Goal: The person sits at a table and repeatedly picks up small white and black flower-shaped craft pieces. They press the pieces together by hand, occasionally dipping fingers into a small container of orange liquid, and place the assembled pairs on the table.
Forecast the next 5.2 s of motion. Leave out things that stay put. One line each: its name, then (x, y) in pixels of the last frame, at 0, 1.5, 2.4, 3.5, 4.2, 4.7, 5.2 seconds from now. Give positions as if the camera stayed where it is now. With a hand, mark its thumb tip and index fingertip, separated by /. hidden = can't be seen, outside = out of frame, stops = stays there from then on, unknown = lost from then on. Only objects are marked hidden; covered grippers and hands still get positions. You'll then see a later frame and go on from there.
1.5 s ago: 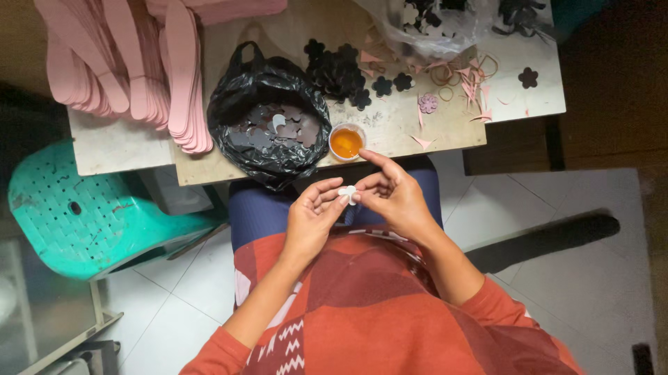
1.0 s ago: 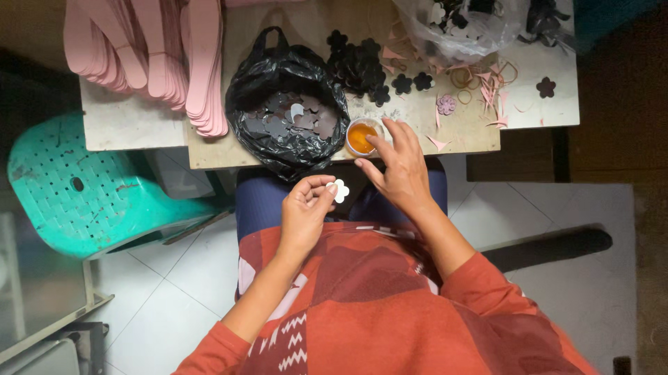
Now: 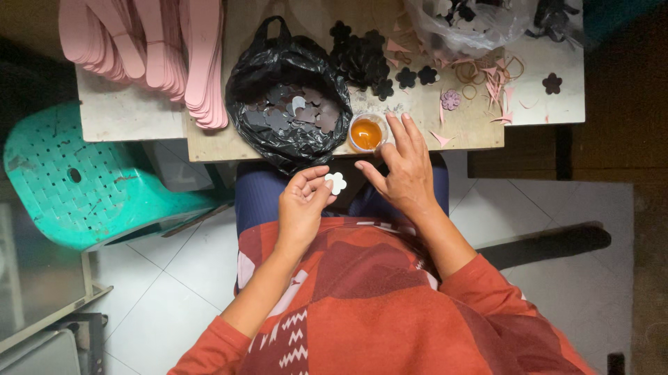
flower cutout, black with white back: (335, 183) (441, 201) (566, 226) (549, 219) (557, 242) (573, 238) (558, 228)
dark flower cutout: hidden hidden hidden (493, 179) (517, 229) (538, 234) (549, 226)
left hand: (330, 183)/(328, 169) (434, 201)/(424, 177) (491, 188)/(487, 176) (493, 179)/(487, 167) (518, 228)/(510, 223) (542, 230)/(533, 226) (545, 228)/(545, 215)
right hand: (361, 165)/(382, 153) (515, 218)/(512, 207) (575, 231)/(594, 205) (557, 225)/(566, 199) (566, 246)/(573, 224) (582, 242)/(587, 218) (577, 231)/(578, 207)

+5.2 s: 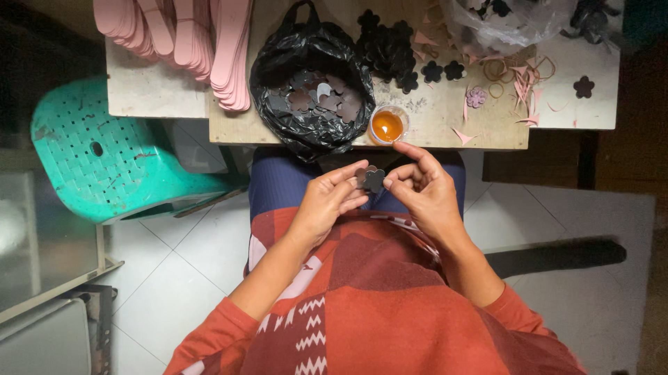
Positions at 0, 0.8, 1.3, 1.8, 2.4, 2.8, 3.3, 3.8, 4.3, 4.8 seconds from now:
flower cutout, black with white back: (372, 180) (375, 177) (370, 174) (368, 174) (362, 173) (363, 168) (363, 168) (365, 167) (365, 161) (370, 152)
dark flower cutout: (365, 179) (377, 169) (370, 166) (367, 165) (361, 163) (363, 153) (363, 151) (366, 147) (367, 138) (374, 123)
left hand: (353, 180)/(364, 164) (364, 171)/(370, 148) (373, 175)/(368, 143) (368, 172)/(364, 143) (358, 165)/(356, 140) (361, 157)/(359, 131) (362, 151)/(359, 132) (362, 145)/(360, 128) (364, 140)/(356, 113) (368, 130)/(359, 105)
right hand: (388, 182)/(397, 146) (392, 168)/(398, 131) (386, 166)/(392, 130) (380, 166)/(389, 130) (383, 154)/(392, 122) (378, 158)/(385, 117) (376, 157)/(385, 117) (377, 152)/(387, 111) (379, 143)/(388, 102) (386, 129)/(396, 92)

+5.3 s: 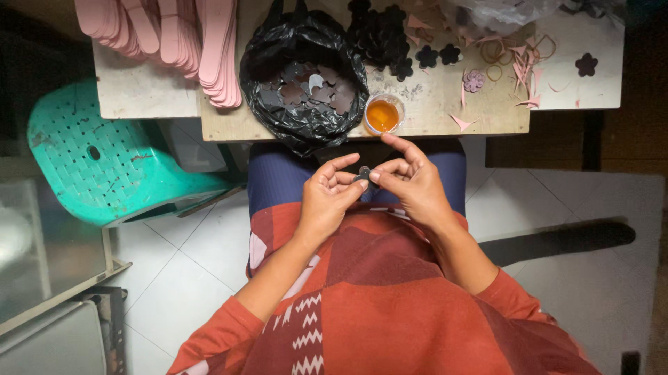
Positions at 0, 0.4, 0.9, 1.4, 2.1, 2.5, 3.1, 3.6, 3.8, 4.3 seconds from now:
flower cutout, black with white back: (364, 174) (365, 173) (360, 184) (393, 149) (381, 120) stops
dark flower cutout: (364, 174) (372, 171) (369, 186) (411, 162) (399, 125) hidden hidden hidden hidden hidden
flower cutout, black with white back: (450, 54) (450, 54) (450, 54) (450, 54) (427, 116) (415, 142) (366, 179) (349, 214) (347, 211) (345, 207)
flower cutout, black with white back: hidden hidden hidden hidden hidden (407, 153) (388, 173) stops
left hand: (363, 184)/(356, 157) (371, 178)/(365, 154) (369, 194)/(365, 172) (374, 202)/(371, 183) (359, 195)/(358, 181) (353, 193)/(354, 180) (350, 205)/(344, 182) (340, 223)/(344, 221) (339, 220)/(335, 217) (343, 214)/(347, 206)
right hand: (377, 177)/(385, 139) (386, 170)/(392, 134) (383, 190)/(388, 156) (422, 163)/(435, 132) (428, 129)/(436, 101) (420, 149)/(445, 131) (370, 192)/(390, 166) (365, 214)/(377, 189) (366, 200)/(371, 186) (357, 186)/(364, 173)

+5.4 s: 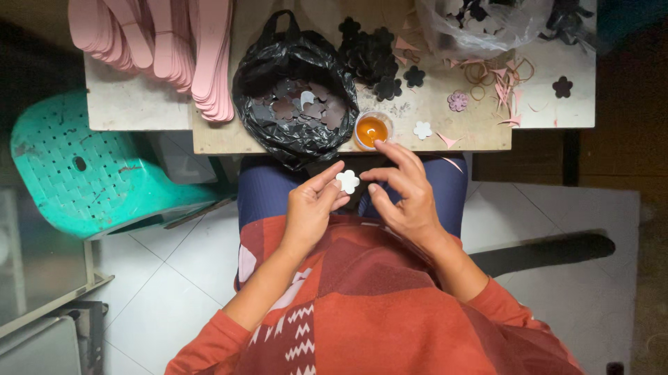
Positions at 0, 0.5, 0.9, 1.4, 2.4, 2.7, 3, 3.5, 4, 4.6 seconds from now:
flower cutout, black with white back: (348, 181) (353, 185) (354, 185) (359, 188) (370, 198) (382, 190) (383, 193) (392, 191) (390, 194) (395, 204)
dark flower cutout: hidden hidden hidden hidden hidden hidden hidden hidden (369, 180) (380, 205)
left hand: (337, 182)/(341, 164) (342, 185)/(346, 164) (343, 185)/(347, 165) (348, 186)/(352, 166) (364, 196)/(368, 176) (327, 144)/(324, 143) (312, 122)/(298, 106) (305, 110)/(304, 105) (372, 180)/(376, 172) (365, 185)/(386, 188)
right hand: (374, 188)/(369, 175) (367, 196)/(358, 184) (368, 198)/(359, 186) (392, 191)/(394, 164) (384, 196)/(417, 147) (393, 194)/(428, 148) (395, 196)/(426, 154) (402, 194)/(431, 153) (401, 201)/(424, 154) (407, 202)/(420, 155)

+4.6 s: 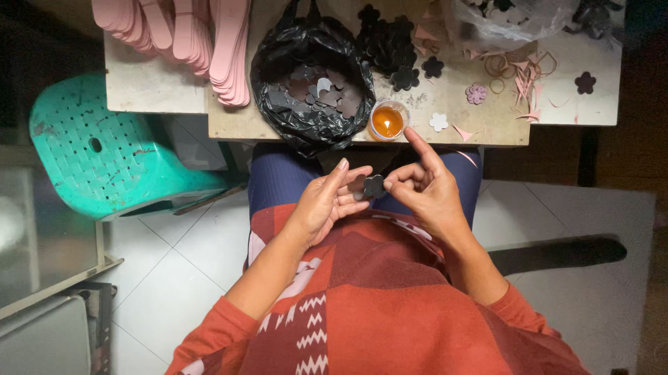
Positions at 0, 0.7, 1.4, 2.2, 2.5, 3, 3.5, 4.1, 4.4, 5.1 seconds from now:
flower cutout, black with white back: (375, 186) (370, 196) (372, 197) (372, 190) (373, 187) (376, 182) (376, 185) (375, 178) (368, 175) (378, 144)
dark flower cutout: (360, 189) (368, 196) (373, 196) (372, 190) (374, 187) (376, 182) (376, 185) (376, 178) (369, 174) (380, 142)
left hand: (342, 163)/(368, 170) (356, 171)/(375, 180) (373, 192)/(356, 165) (371, 190)/(358, 159) (375, 193)/(363, 157) (374, 187)/(357, 150) (371, 186)/(358, 154) (373, 187)/(359, 151) (366, 182)/(354, 147) (356, 162)/(345, 133)
right hand: (390, 185)/(408, 131) (384, 193)/(396, 140) (385, 193)/(397, 142) (392, 186)/(405, 140) (385, 192)/(398, 143) (388, 186)/(400, 143) (386, 184)/(395, 145) (386, 181)/(398, 142) (378, 179)/(390, 142) (387, 145)/(407, 105)

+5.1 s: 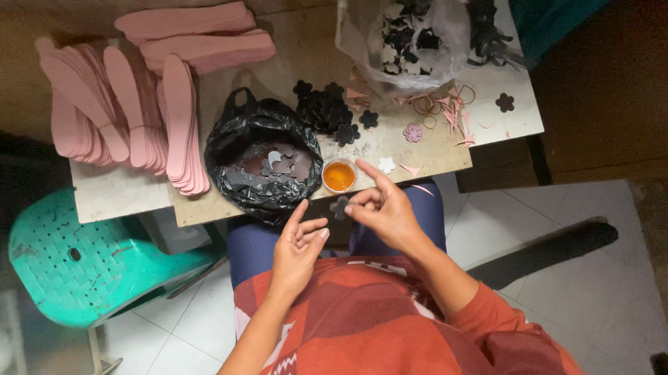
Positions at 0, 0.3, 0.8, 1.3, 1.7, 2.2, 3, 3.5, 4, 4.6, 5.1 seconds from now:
flower cutout, black with white back: (341, 208) (351, 128) (338, 117) stops
flower cutout, black with white back: (386, 165) (383, 160) (379, 152) (364, 183) (326, 213) (303, 210) (298, 203) (306, 202) (310, 205) (314, 207) (319, 203)
dark flower cutout: (341, 208) (352, 128) (341, 123) hidden hidden hidden hidden hidden hidden hidden hidden
left hand: (322, 233)/(304, 203) (323, 232)/(315, 209) (324, 221)/(320, 201) (334, 214)/(330, 193) (326, 232)/(330, 220) (309, 209)/(307, 202) (299, 205)/(296, 186) (301, 208)/(297, 182) (305, 210)/(301, 184) (306, 208)/(302, 184) (313, 202)/(311, 178)
right hand: (349, 210)/(360, 162) (363, 126)/(390, 85) (376, 159)/(385, 117) (367, 188)/(384, 137) (354, 202)/(357, 162) (325, 184)/(332, 158) (325, 186)/(342, 172) (334, 212)/(316, 200) (332, 213)/(316, 201) (355, 212)/(340, 205) (332, 203)/(333, 173)

